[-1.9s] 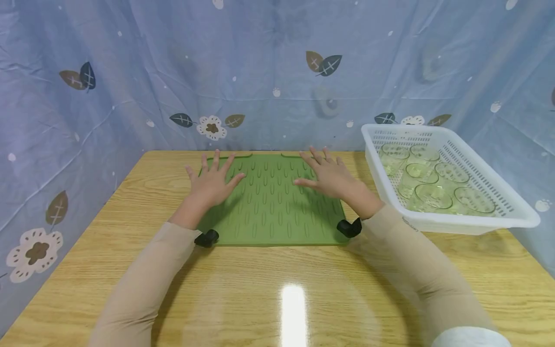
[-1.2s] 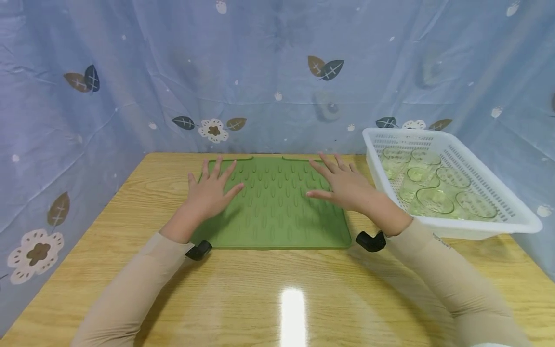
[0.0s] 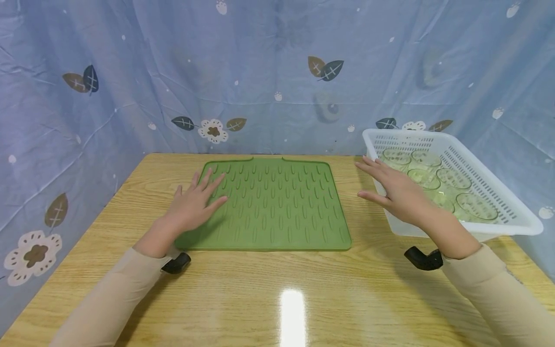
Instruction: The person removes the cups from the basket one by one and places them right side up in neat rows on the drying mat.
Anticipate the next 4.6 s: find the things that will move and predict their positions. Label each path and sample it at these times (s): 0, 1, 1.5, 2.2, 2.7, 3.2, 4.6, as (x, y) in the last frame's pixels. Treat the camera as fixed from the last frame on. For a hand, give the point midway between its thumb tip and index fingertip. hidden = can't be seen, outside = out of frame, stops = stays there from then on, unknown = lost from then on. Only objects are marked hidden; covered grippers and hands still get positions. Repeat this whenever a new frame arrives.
clear green glass cup: (441, 201) (441, 201) (441, 201) (441, 201) (441, 201) (423, 203) (425, 195)
left hand: (225, 185) (214, 190) (210, 193) (208, 200) (206, 201) unknown
right hand: (359, 178) (420, 192) (429, 198) (432, 200) (430, 203) (426, 205) (431, 196)

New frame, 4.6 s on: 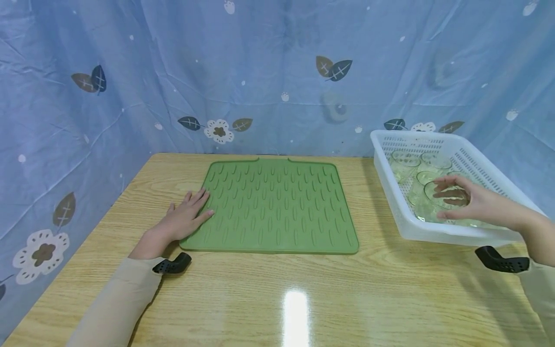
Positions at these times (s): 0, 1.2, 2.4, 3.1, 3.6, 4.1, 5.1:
clear green glass cup: (439, 200) (439, 186) (401, 172) (352, 168) (323, 167) (294, 169) (255, 177)
right hand: (441, 199) (441, 179) (395, 161) (345, 160) (318, 160) (288, 161) (247, 169)

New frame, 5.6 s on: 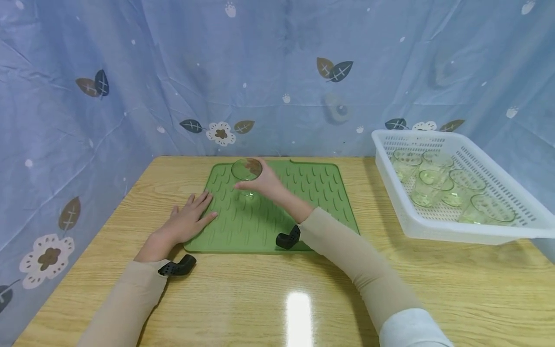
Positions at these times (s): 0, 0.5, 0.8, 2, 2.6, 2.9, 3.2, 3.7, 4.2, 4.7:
right hand: (240, 171) (234, 168) (231, 168) (235, 168) (239, 169) (242, 168) (248, 163) (257, 162) (271, 171) (303, 177)

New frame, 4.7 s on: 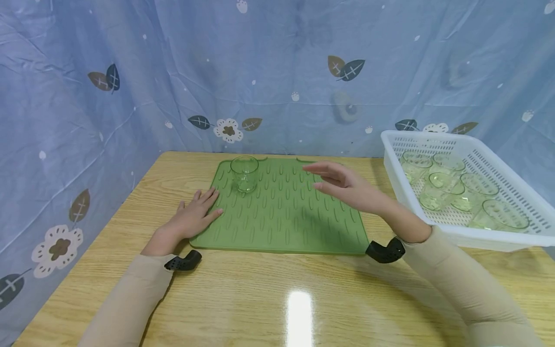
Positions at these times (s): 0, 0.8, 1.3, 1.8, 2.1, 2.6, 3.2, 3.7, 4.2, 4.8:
right hand: (311, 176) (378, 176) (419, 174) (442, 176) (449, 177) (444, 181) (442, 183) (441, 182) (443, 181) (443, 185)

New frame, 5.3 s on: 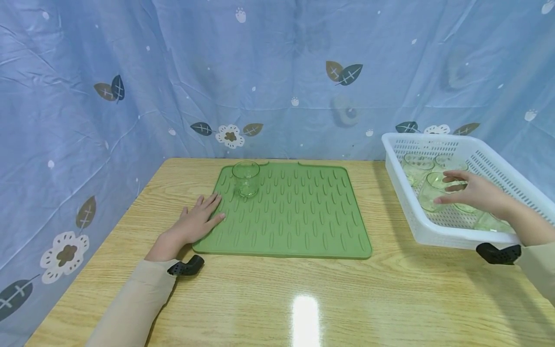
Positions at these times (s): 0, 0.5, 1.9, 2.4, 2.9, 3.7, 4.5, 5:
clear green glass cup: (438, 192) (442, 186) (456, 178) (443, 176) (416, 180) (368, 184) (320, 196) (291, 200)
right hand: (444, 186) (447, 178) (454, 168) (441, 168) (411, 174) (361, 182) (312, 193) (283, 198)

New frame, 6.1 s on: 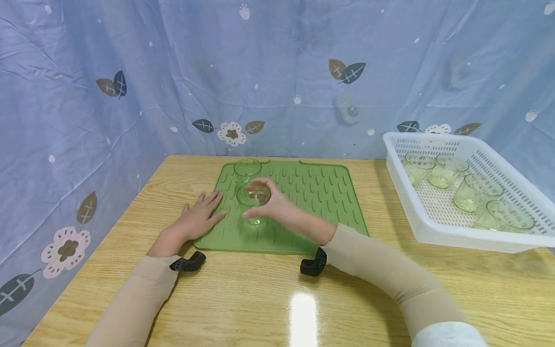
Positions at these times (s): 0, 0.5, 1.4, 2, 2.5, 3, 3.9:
clear green glass cup: (254, 202) (244, 206) (239, 208) stops
right hand: (248, 197) (237, 199) (233, 203) (238, 205) (252, 202) (273, 206) (327, 211)

